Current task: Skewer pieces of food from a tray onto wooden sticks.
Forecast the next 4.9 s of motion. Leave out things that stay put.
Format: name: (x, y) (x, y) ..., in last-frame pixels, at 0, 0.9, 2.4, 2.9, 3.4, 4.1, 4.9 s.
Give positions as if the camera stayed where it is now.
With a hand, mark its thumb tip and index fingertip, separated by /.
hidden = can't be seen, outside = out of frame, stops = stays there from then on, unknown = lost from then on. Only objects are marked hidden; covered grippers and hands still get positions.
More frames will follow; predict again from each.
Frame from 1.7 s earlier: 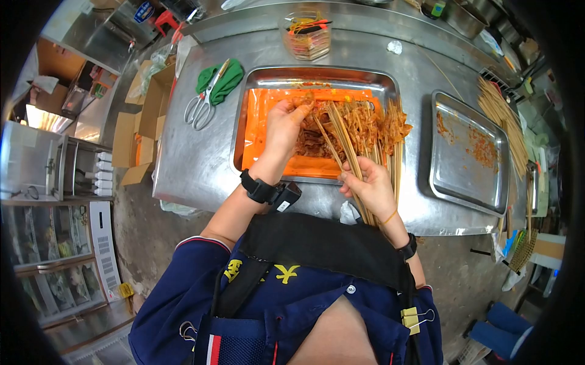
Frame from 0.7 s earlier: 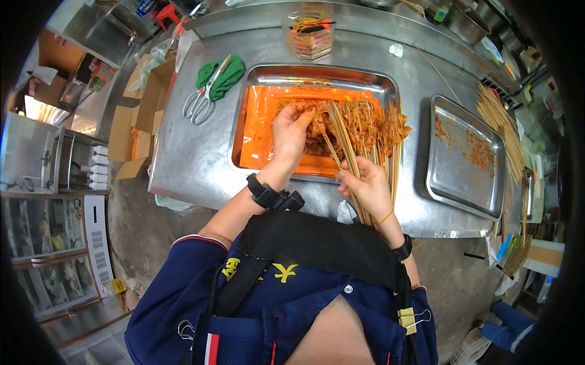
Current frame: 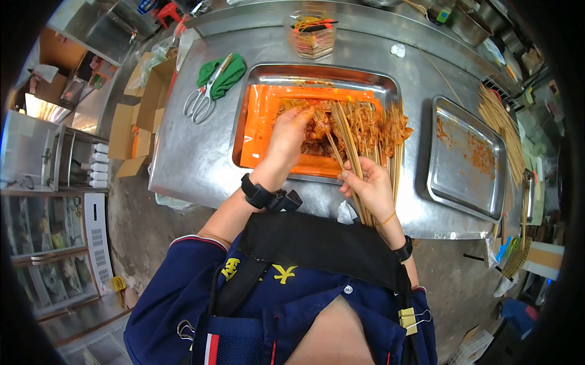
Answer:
single wooden skewer: (340, 162) (347, 166) (399, 164) (399, 164) (399, 164) (399, 164) hidden
strip of marinated meat: (318, 119) (332, 131) (399, 130) (399, 130) (399, 130) (399, 130) hidden
left hand: (315, 111)/(320, 106) (330, 127)/(331, 122) (333, 134)/(336, 136) (298, 142)/(296, 134) (315, 149)/(311, 140) (293, 116)/(299, 115) (293, 149)/(292, 138)

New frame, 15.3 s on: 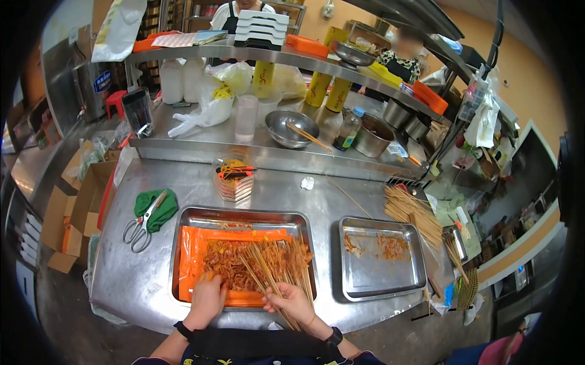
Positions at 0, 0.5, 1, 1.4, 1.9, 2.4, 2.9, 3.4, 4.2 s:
left hand: (224, 287)/(219, 284) (220, 286)/(217, 282) (222, 286)/(216, 283) (221, 286)/(216, 283) (220, 286)/(216, 284) (225, 289)/(221, 284) (226, 290)/(222, 285) (223, 288)/(221, 283) (215, 270)/(214, 267)

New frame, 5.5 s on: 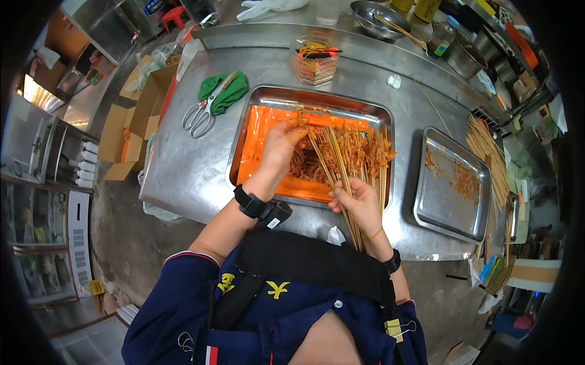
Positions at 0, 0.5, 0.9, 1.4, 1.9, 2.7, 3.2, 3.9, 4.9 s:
bundle of wooden skewers: (346, 182) (346, 181) (345, 182) (344, 184) (344, 184) (340, 184) (336, 182) stops
strip of marinated meat: (300, 123) (300, 131) (299, 131) (296, 131) (297, 136) (296, 137) (293, 143) stops
left hand: (306, 129)/(308, 122) (305, 130)/(307, 121) (302, 132)/(305, 122) (301, 130)/(305, 125) (299, 133)/(300, 128) (297, 135)/(299, 134) (297, 145)/(300, 146) (301, 150)/(302, 143) (292, 138)/(296, 140)

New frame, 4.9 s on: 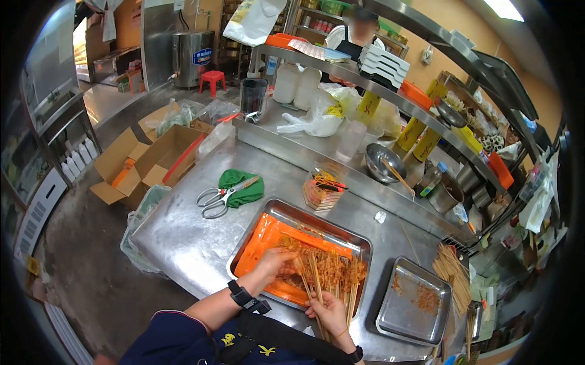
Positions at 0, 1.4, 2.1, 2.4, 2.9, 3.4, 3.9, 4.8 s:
bundle of wooden skewers: (318, 290) (320, 293) (322, 294) (321, 292) (324, 294) (326, 295) stops
strip of marinated meat: (296, 258) (299, 267) (298, 262) (301, 262) (306, 265) (312, 276) (309, 272) (310, 281)
left hand: (295, 252)/(297, 254) (293, 258)/(297, 259) (299, 256)/(302, 255) (300, 259)/(302, 255) (305, 266)/(309, 262) (309, 274)/(312, 271) (305, 271)/(307, 264) (310, 281)/(311, 278)

